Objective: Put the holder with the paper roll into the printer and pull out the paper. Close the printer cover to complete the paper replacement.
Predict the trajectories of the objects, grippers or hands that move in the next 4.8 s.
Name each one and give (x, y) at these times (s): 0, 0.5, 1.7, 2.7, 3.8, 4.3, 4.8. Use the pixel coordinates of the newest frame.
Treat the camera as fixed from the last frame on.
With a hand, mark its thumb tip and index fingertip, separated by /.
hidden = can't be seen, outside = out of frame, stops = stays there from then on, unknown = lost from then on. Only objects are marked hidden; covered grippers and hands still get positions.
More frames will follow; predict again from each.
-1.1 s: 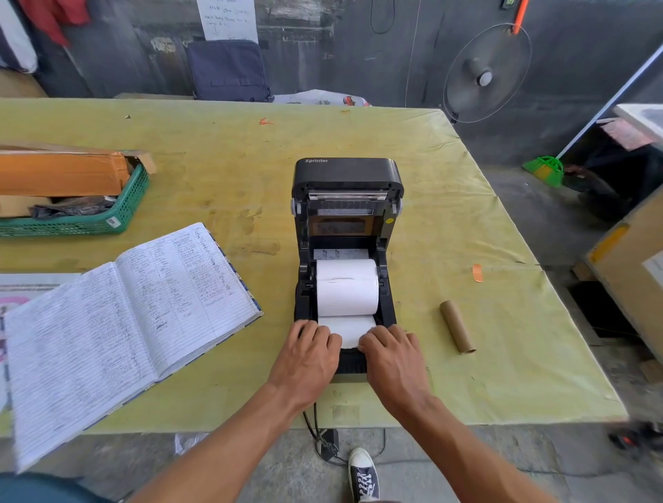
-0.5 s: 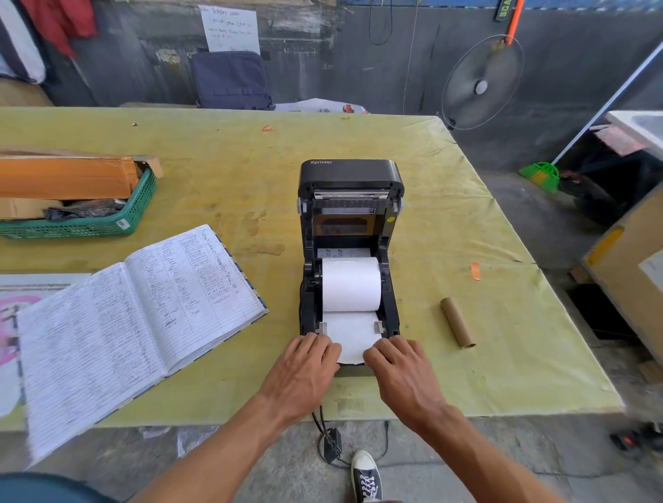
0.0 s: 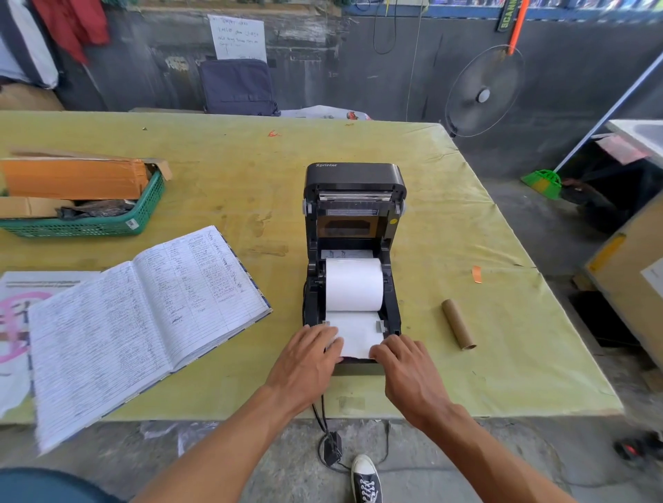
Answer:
white label paper roll: (353, 296) (356, 294) (350, 299) (358, 281) (383, 490) stops
black printer cover: (354, 197) (354, 197) (354, 197) (354, 197) (357, 206) (360, 279) (358, 299)
left hand: (332, 363)/(336, 341) (334, 374)/(342, 338) (339, 379)/(358, 366) (336, 280)/(338, 278) (326, 205)/(321, 211) (324, 283)/(323, 315) (322, 329)/(298, 353)
right hand: (399, 381)/(379, 363) (377, 380)/(369, 359) (377, 380)/(369, 358) (369, 312)/(373, 306) (388, 199)/(395, 205) (392, 295)/(397, 288) (406, 319)/(417, 354)

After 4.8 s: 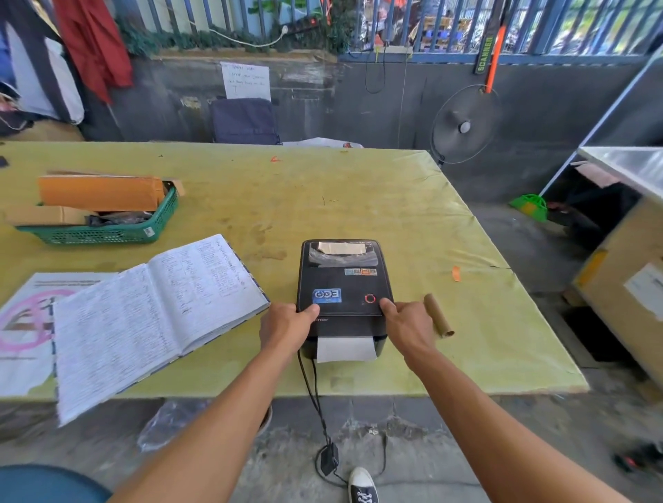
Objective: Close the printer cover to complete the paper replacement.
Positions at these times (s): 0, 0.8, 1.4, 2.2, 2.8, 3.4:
right hand: (386, 298)/(395, 325) (381, 307)/(382, 329) stops

